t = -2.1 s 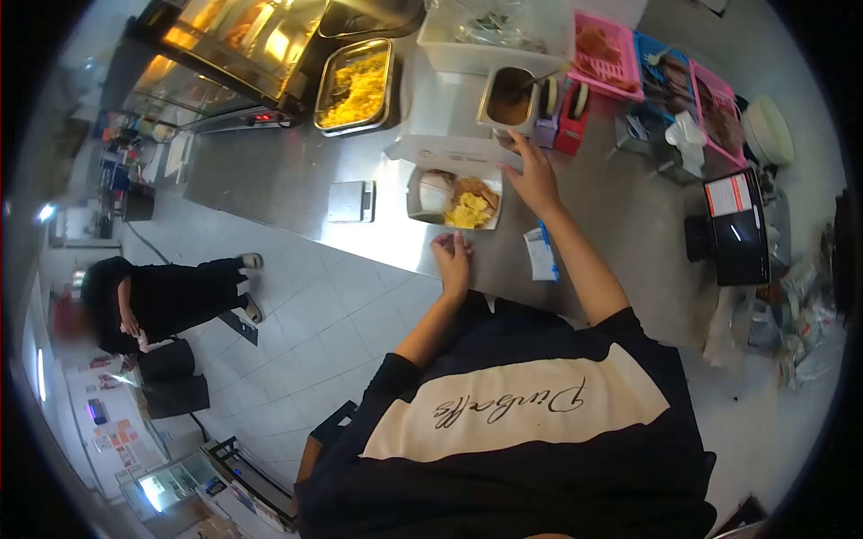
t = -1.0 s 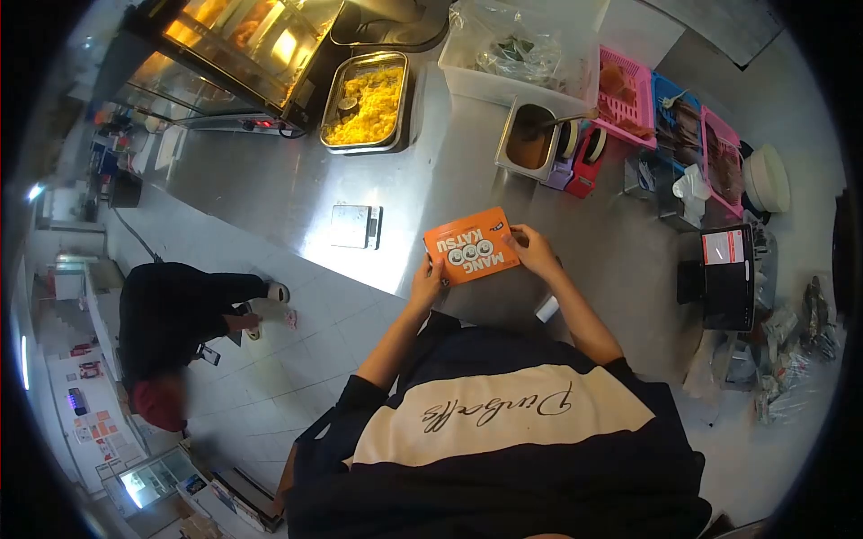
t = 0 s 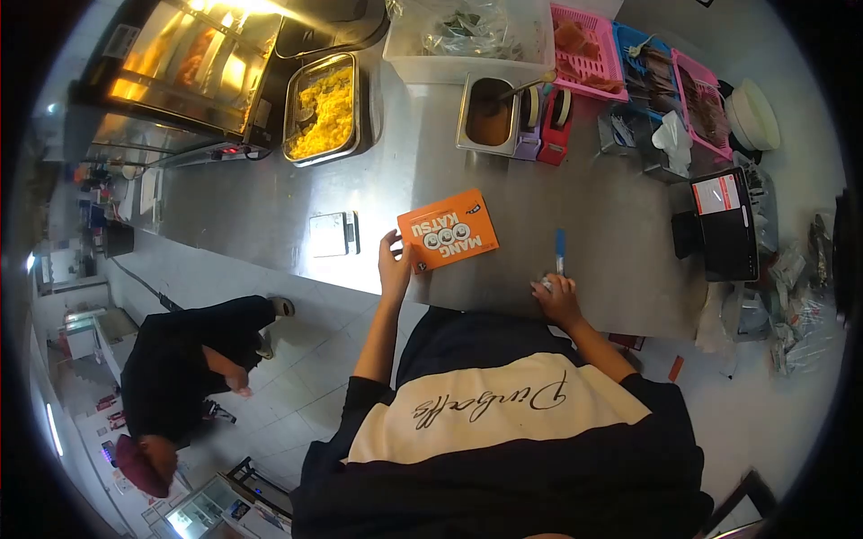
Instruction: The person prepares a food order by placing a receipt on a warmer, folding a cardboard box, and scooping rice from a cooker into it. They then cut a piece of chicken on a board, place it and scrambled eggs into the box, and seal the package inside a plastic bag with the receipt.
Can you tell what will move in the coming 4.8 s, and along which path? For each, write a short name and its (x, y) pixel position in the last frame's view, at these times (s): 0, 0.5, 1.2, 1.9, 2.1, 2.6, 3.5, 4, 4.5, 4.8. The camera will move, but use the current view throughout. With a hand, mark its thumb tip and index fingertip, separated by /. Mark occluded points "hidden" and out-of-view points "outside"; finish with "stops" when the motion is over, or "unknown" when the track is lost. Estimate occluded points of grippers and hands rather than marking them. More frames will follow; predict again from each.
orange cardboard food box: (448, 230) (448, 237) (457, 230) (476, 235) (474, 238) (476, 224) (479, 232) stops
white paper receipt: (546, 284) (530, 192) (530, 192) (530, 192) (530, 192) (530, 192) (541, 206) (465, 241) (476, 217) (488, 235)
left hand: (409, 241)/(397, 231) (416, 226)/(410, 220) (417, 214)/(416, 217) (451, 226)/(447, 225) (452, 223)/(448, 222) (453, 219)/(451, 212) (525, 198)/(527, 190) (470, 226)/(471, 224) (475, 219)/(483, 221) (479, 244)/(486, 251)
right hand: (534, 293)/(533, 278) (467, 206)/(473, 194) (555, 139)/(563, 141) (528, 175)/(523, 181) (449, 202)/(456, 201) (611, 188)/(633, 178) (561, 137)/(561, 139) (556, 156)/(552, 159) (482, 224)/(486, 185) (486, 222)/(495, 180)

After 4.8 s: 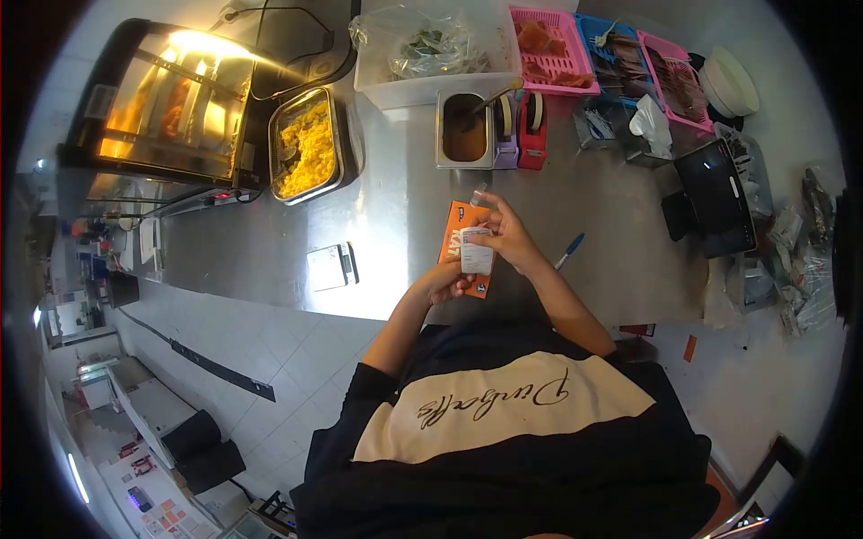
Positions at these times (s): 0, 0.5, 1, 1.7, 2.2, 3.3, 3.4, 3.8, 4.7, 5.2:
orange cardboard food box: (467, 251) (467, 251) (467, 251) (473, 253) (476, 251) (473, 212) stops
white paper receipt: (476, 251) (470, 245) (474, 237) (476, 246) (475, 243) (471, 217) stops
blue pen: (569, 252) (569, 252) (569, 252) (569, 252) (569, 252) (567, 225) stops
clear plastic bag: hidden hidden hidden hidden hidden hidden hidden (717, 261) (750, 296) (760, 300)
left hand: (469, 259)/(477, 265) (465, 260)/(459, 245) (474, 262)/(472, 237) (475, 262)/(480, 206) (463, 272)/(466, 245) (599, 249)/(598, 237) (635, 269)/(637, 259) (696, 292)/(703, 283) (715, 286)/(725, 280) (726, 298)/(737, 286)
right hand: (472, 239)/(476, 195) (471, 222)/(470, 188) (478, 217)/(481, 205) (539, 153)/(534, 155) (518, 186)/(515, 188) (709, 294)/(713, 290) (720, 287)/(723, 283) (725, 283)/(725, 284) (779, 314)/(780, 313) (747, 304)/(744, 295)

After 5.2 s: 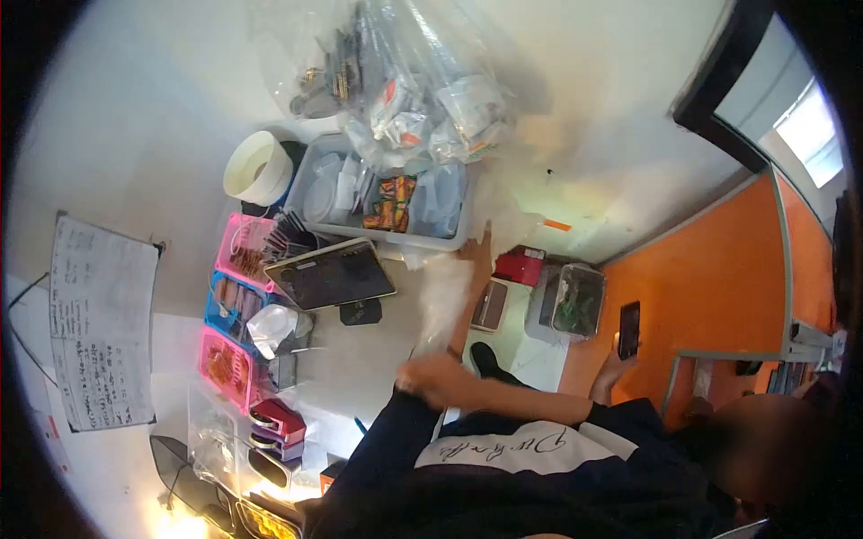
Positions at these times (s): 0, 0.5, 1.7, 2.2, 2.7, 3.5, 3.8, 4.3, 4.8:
clear plastic bag: (442, 307) (514, 269) (375, 504) outside outside outside outside (330, 523) (336, 486)
left hand: (490, 252)/(479, 231) (482, 252)/(481, 232) (397, 491)/(370, 484) outside outside outside outside/(335, 534) (321, 538)/(310, 534) (333, 508)/(327, 505)
right hand: (415, 381)/(414, 367) (508, 260)/(507, 256) (332, 459)/(335, 471) outside outside/(322, 537) outside outside (337, 497)/(342, 503) (275, 376)/(269, 369)

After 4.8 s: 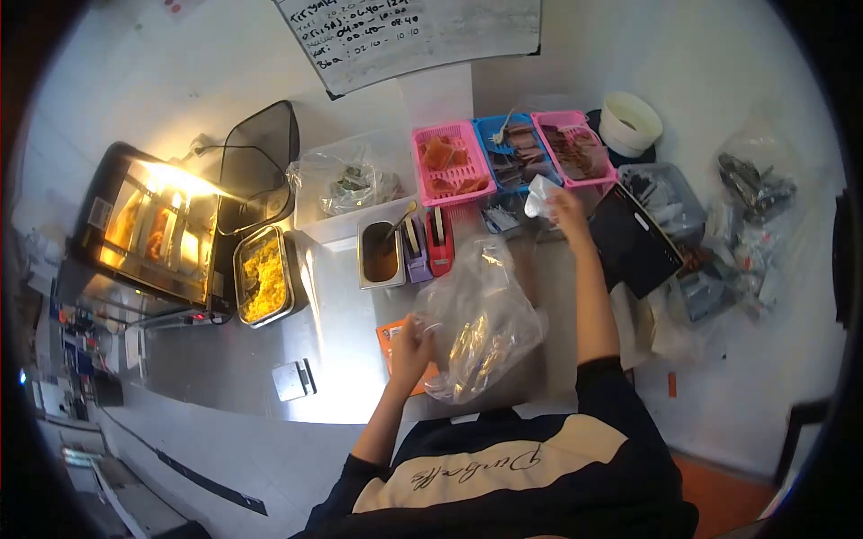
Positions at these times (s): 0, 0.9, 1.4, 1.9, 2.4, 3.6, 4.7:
orange cardboard food box: (403, 356) (403, 356) (403, 356) (403, 356) (403, 356) (406, 367) (401, 400)
white paper receipt: (409, 352) (409, 352) (409, 352) (409, 352) (409, 352) (402, 372) hidden
clear plastic bag: (476, 321) (502, 352) (505, 354) (499, 357) (501, 362) (455, 408) (352, 401)
left hand: (433, 331)/(430, 322) (483, 343)/(473, 361) (486, 346)/(478, 365) (480, 350)/(475, 369) (478, 358)/(477, 370) (407, 420)/(417, 414) (325, 372)/(302, 335)
right hand: (550, 205)/(547, 196) (575, 188)/(580, 179) (565, 192)/(567, 185) (566, 188)/(571, 180) (572, 169)/(573, 168) (424, 374)/(377, 380) (392, 420)/(380, 390)

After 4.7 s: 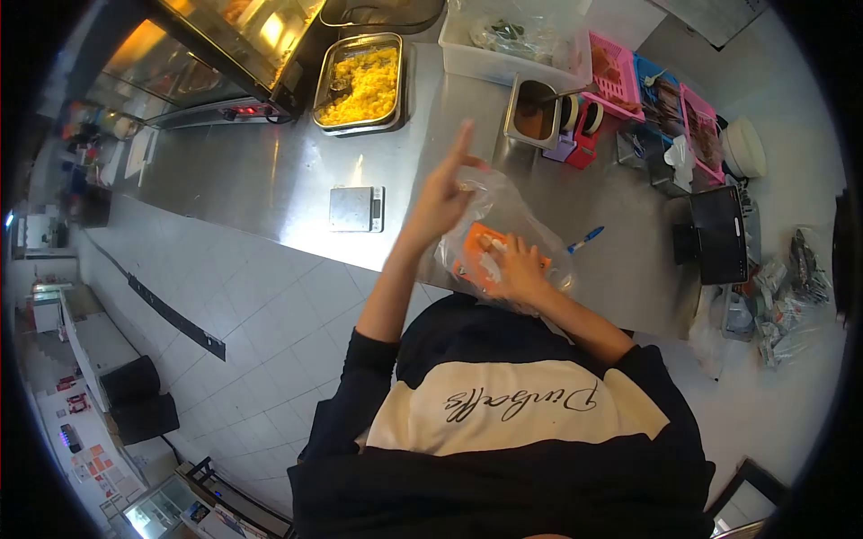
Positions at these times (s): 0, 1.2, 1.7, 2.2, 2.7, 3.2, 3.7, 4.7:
orange cardboard food box: (499, 261) (474, 243) (501, 229) (536, 200) (529, 205) (473, 231) (464, 236) (462, 236)
white paper receipt: hidden (479, 231) (522, 211) (508, 209) (494, 207) (481, 206) (471, 219) hidden
clear plastic bag: (502, 240) (497, 248) (484, 227) (506, 193) (535, 200) (469, 221) (466, 231) (452, 211)
left hand: (472, 192)/(470, 134) (540, 340)/(544, 283) (509, 249)/(502, 185) (505, 157)/(524, 158) (541, 172)/(538, 162) (467, 223)/(466, 226) (462, 240)/(458, 231) (455, 221)/(451, 229)
right hand: (485, 282)/(486, 242) (467, 246)/(476, 213) (472, 225)/(472, 207) (575, 214)/(608, 177) (587, 175)/(572, 178) (639, 133)/(638, 133) (653, 118)/(651, 119) (461, 238)/(457, 236)

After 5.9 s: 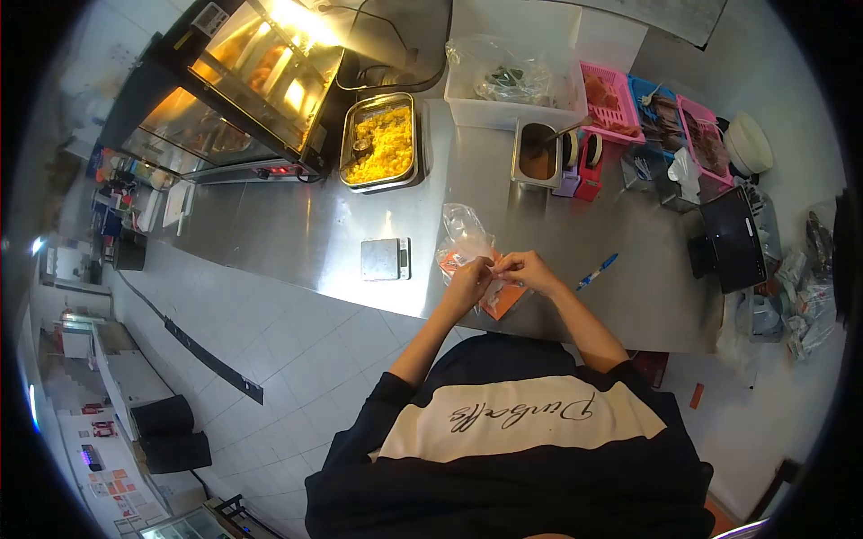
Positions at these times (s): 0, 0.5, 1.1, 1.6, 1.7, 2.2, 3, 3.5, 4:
orange cardboard food box: (485, 280) (485, 280) (485, 280) (485, 280) (485, 280) (485, 280) (597, 332) (614, 529) outside
white paper receipt: hidden hidden hidden hidden hidden hidden hidden (622, 528) outside
clear plastic bag: (473, 259) (472, 261) (478, 261) (475, 257) (474, 257) (470, 248) (597, 325) (616, 529) outside
left hand: (494, 275)/(492, 268) (488, 273)/(478, 269) (491, 271)/(481, 268) (490, 266)/(480, 263) (490, 266)/(479, 263) (484, 264)/(479, 255) (611, 364)/(607, 349) outside outside/(609, 532)
right hand: (502, 273)/(497, 268) (518, 250)/(525, 245) (598, 185)/(596, 185) (585, 176)/(590, 175) (591, 167)/(603, 164) (592, 184)/(602, 187) (624, 341)/(657, 326) outside unknown

